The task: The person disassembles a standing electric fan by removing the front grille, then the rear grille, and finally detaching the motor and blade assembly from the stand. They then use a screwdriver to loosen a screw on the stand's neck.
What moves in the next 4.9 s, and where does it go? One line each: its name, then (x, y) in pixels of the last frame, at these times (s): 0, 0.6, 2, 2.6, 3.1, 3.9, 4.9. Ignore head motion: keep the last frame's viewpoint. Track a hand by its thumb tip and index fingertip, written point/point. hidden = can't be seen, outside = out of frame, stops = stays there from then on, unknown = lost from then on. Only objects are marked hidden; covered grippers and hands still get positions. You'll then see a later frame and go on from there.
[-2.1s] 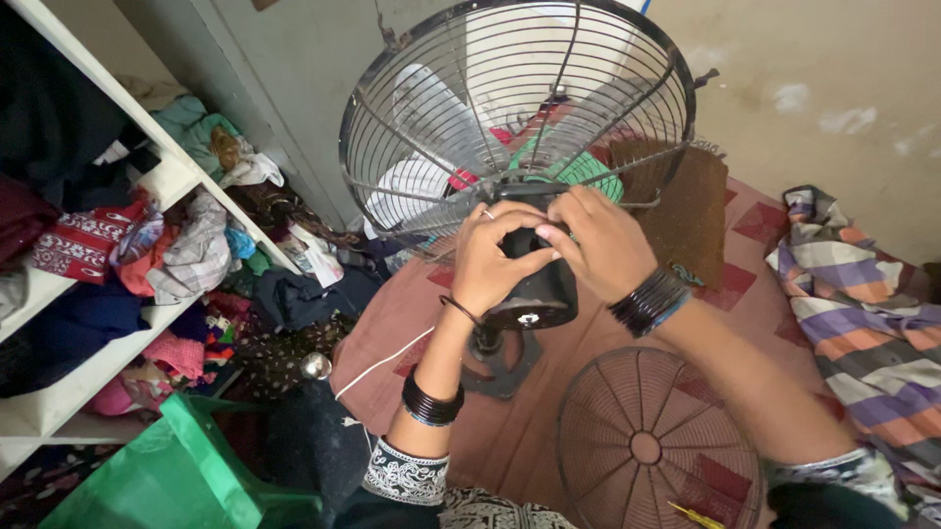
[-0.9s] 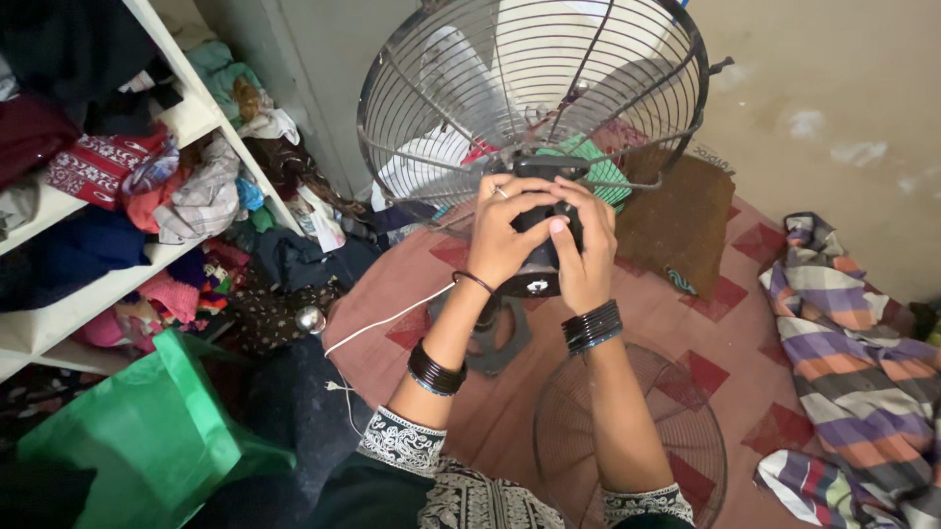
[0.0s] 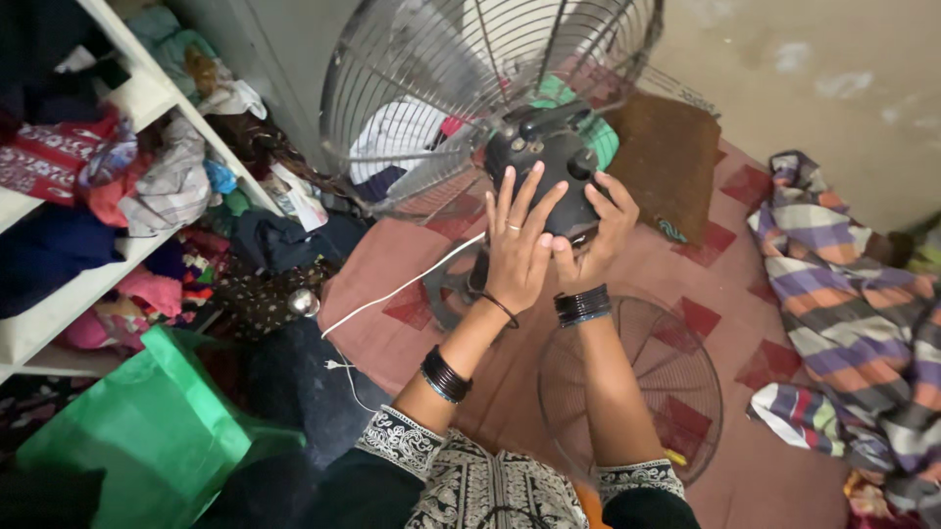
black standing fan: (522, 147) (496, 143) (478, 182) stops
round wire front grille: (629, 391) (629, 391) (579, 325) (522, 310) (522, 310) (522, 353) (505, 458)
yellow screwdriver: (672, 456) (672, 456) (672, 456) (672, 456) (530, 375) (568, 384) (617, 476)
left hand: (549, 234)/(560, 185) (569, 230)/(588, 176) (564, 283)/(551, 246) (470, 285)/(478, 259) (463, 281)/(457, 266) (455, 353)/(447, 340) (406, 506)/(402, 501)
right hand: (555, 233)/(591, 188) (570, 223)/(599, 186) (593, 277)/(599, 279) (584, 262)/(583, 260) (537, 361)/(531, 357) (561, 390)/(570, 372) (623, 490)/(622, 468)

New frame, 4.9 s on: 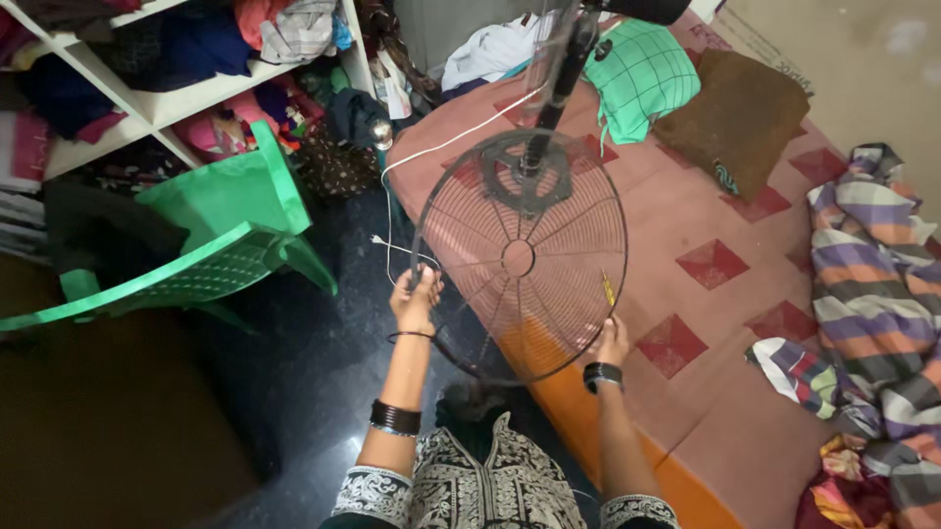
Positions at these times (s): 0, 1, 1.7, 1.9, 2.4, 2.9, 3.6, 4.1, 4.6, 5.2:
black standing fan: (566, 66) (566, 66) outside outside outside outside outside outside outside outside
round wire front grille: (518, 259) (589, 223) (594, 216) stops
yellow screwdriver: (607, 289) (592, 243) hidden hidden hidden hidden hidden (569, 107) (569, 107) hidden
left hand: (429, 269)/(425, 268) (547, 149)/(545, 136) outside outside outside outside outside outside outside outside
right hand: (608, 313)/(612, 302) (623, 241)/(634, 245) (586, 28)/(589, 31) (583, 19)/(599, 22) (586, 17)/(592, 17) (573, 8)/(575, 1) outside outside outside outside/(583, 1)

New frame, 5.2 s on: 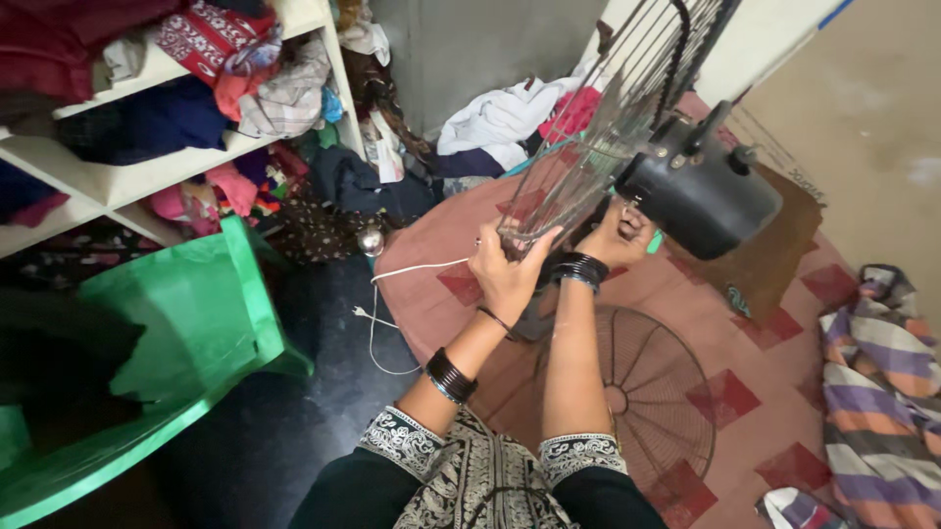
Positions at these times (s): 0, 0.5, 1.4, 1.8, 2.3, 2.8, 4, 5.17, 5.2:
left hand: (553, 230)/(512, 226) (549, 229)/(508, 226) (546, 228)/(506, 232) (545, 229)/(504, 229) (544, 232)/(502, 231) (551, 251)/(531, 254) (619, 200)/(613, 193) stops
right hand: (618, 198)/(627, 208) (619, 202)/(627, 207) (617, 204)/(622, 207) (619, 202)/(622, 206) (618, 205)/(621, 209) (620, 204)/(622, 208) (610, 231)/(619, 220) stops

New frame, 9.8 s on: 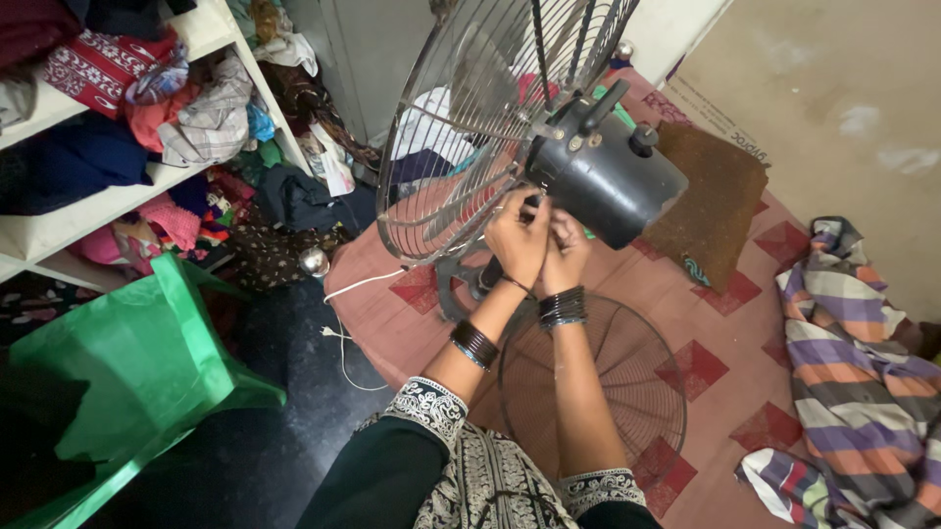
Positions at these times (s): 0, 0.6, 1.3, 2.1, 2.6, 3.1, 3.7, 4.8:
black standing fan: (543, 151) (541, 152) (539, 156) (540, 163) (538, 162) (538, 164) (544, 166) (556, 170)
left hand: (546, 200)/(537, 191) (537, 200)/(535, 193) (541, 202)/(532, 195) (540, 209)/(529, 197) (539, 210)/(530, 200) (540, 209)/(532, 200) (522, 218)/(534, 200) (536, 230)/(544, 208)
right hand: (545, 225)/(547, 210) (544, 229)/(546, 213) (563, 240)/(564, 237) (620, 216)/(671, 178) (620, 220)/(671, 181) (619, 223)/(670, 183) (542, 239)/(552, 231) (551, 222)/(555, 215)

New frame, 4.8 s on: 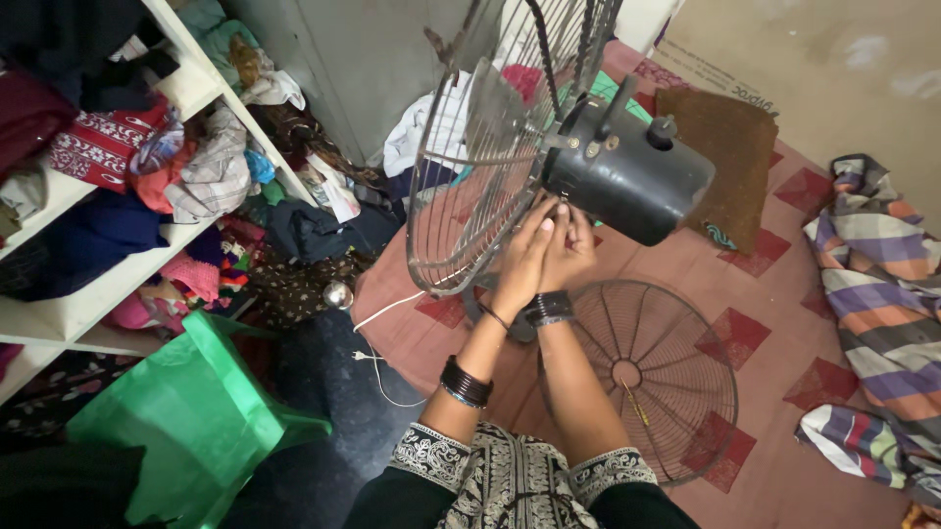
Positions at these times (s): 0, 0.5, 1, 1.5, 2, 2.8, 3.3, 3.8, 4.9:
left hand: (549, 223)/(553, 199) (548, 219)/(549, 193) (547, 217)/(552, 194) (547, 219)/(550, 194) (545, 219)/(554, 198) (551, 220)/(553, 195) (552, 225)/(557, 198) (548, 250)/(551, 229) (622, 388)/(630, 380)
right hand: (562, 211)/(565, 203) (558, 225)/(569, 203) (556, 223)/(569, 197) (560, 224)/(571, 200) (554, 226)/(568, 201) (556, 231)/(569, 202) (554, 230)/(570, 201) (560, 246)/(563, 227) (619, 359)/(603, 354)

